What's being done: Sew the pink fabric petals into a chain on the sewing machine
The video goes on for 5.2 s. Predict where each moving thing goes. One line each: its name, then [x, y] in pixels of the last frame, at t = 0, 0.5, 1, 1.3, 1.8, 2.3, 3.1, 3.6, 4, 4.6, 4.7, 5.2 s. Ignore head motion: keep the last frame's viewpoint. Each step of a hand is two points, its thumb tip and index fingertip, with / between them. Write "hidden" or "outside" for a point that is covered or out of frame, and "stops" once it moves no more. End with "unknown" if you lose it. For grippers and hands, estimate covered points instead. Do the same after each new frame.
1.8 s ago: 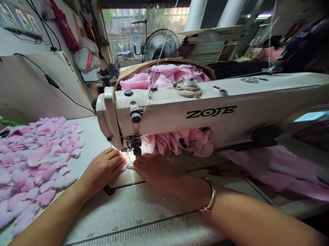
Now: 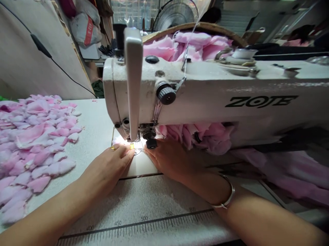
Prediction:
left hand: [121, 162]/[137, 154] [125, 151]/[127, 153] [129, 147]/[125, 149] [129, 151]/[127, 151] [133, 156]/[133, 158] [128, 151]/[128, 152] [128, 156]/[135, 154] [129, 157]/[136, 154] [128, 158]/[132, 153] [128, 161]/[136, 159] [129, 160]/[136, 156] [126, 161]/[135, 158]
right hand: [147, 149]/[150, 153] [148, 148]/[149, 150] [145, 152]/[143, 155] [144, 155]/[146, 158] [144, 156]/[146, 158] [144, 154]/[145, 156] [143, 154]/[144, 155] [146, 152]/[145, 154] [145, 156]/[143, 157] [146, 155]/[146, 157] [146, 153]/[146, 156] [150, 152]/[149, 156]

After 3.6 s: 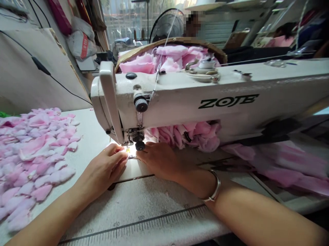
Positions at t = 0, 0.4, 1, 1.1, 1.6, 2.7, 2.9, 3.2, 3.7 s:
pale pink fabric petal: [125, 151] [123, 151] [122, 150] [121, 149] [119, 149] [115, 144] [115, 144] [97, 142] [88, 137]
left hand: [125, 160]/[131, 157] [124, 161]/[128, 157] [124, 165]/[132, 161] [125, 163]/[132, 159] [123, 164]/[131, 161] [123, 158]/[129, 157] [117, 156]/[125, 156] [93, 138]/[96, 129] [85, 134]/[93, 126]
right hand: [141, 155]/[141, 157] [140, 159]/[139, 160] [141, 157]/[142, 160] [141, 155]/[142, 158] [145, 154]/[144, 158] [144, 152]/[146, 154] [144, 153]/[147, 152] [145, 153]/[147, 154] [149, 153]/[146, 152]

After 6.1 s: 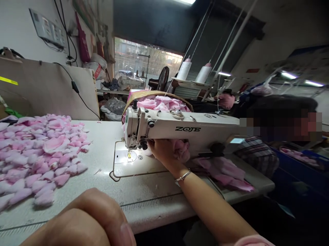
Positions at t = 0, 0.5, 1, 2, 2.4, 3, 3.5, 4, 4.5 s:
pink and white fabric petal: [150, 148] [162, 149] [152, 173] [129, 182] [125, 177] [123, 169] [123, 170] [124, 168] [124, 167]
pink and white fabric petal: [55, 146] [55, 146] [55, 146] [55, 146] [55, 146] [55, 146] [55, 146] [55, 140] [55, 134]
small dark thread snips: hidden [175, 152] [170, 165] [148, 175] [138, 172] [134, 175] [130, 178] [136, 173] [136, 174]
right hand: [148, 141]/[151, 140] [168, 150]/[169, 154] [158, 163]/[160, 168] [138, 180]/[138, 181] [132, 178]/[132, 178] [135, 176]/[127, 177] [137, 177]/[124, 169] [141, 173]/[129, 167] [140, 170]/[130, 165]

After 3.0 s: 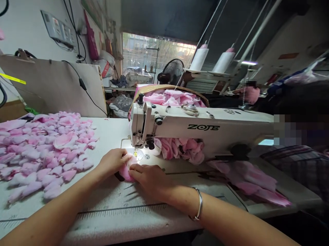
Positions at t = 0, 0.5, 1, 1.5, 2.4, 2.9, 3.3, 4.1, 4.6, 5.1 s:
pink and white fabric petal: [65, 141] [65, 141] [63, 136] [61, 131] [120, 182] [114, 191] [111, 201] [119, 206] [131, 172] [129, 170]
small dark thread snips: [139, 176] [135, 178] [142, 174] [141, 174] [146, 175] [142, 184] [140, 202] [144, 196] hidden hidden
left hand: [130, 156]/[126, 162] [133, 153]/[131, 157] [78, 135]/[74, 132] [58, 126]/[56, 128] [112, 188]/[109, 191] [110, 195]/[109, 186] [118, 194]/[116, 173] [117, 207]/[123, 204] [127, 155]/[132, 154] [128, 166]/[131, 164]
right hand: [140, 177]/[132, 177] [143, 178]/[129, 169] [147, 174]/[134, 167] [146, 170]/[135, 164] [127, 183]/[130, 172] [127, 197]/[130, 193] [130, 203]/[127, 204] [136, 198]/[130, 191] [147, 172]/[134, 169] [144, 177]/[134, 166]

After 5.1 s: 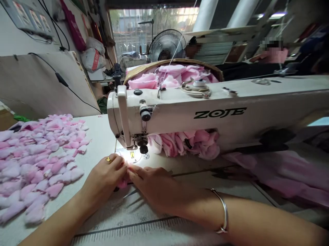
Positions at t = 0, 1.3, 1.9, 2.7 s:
pink and white fabric petal: [123, 176] [126, 174] [124, 172] [127, 165]
left hand: [123, 171]/[126, 168] [129, 175]/[134, 169] [127, 177]/[136, 171] [130, 167]/[137, 162]
right hand: [142, 184]/[128, 171] [144, 170]/[146, 165] [148, 167]/[145, 171] [148, 157]/[148, 162]

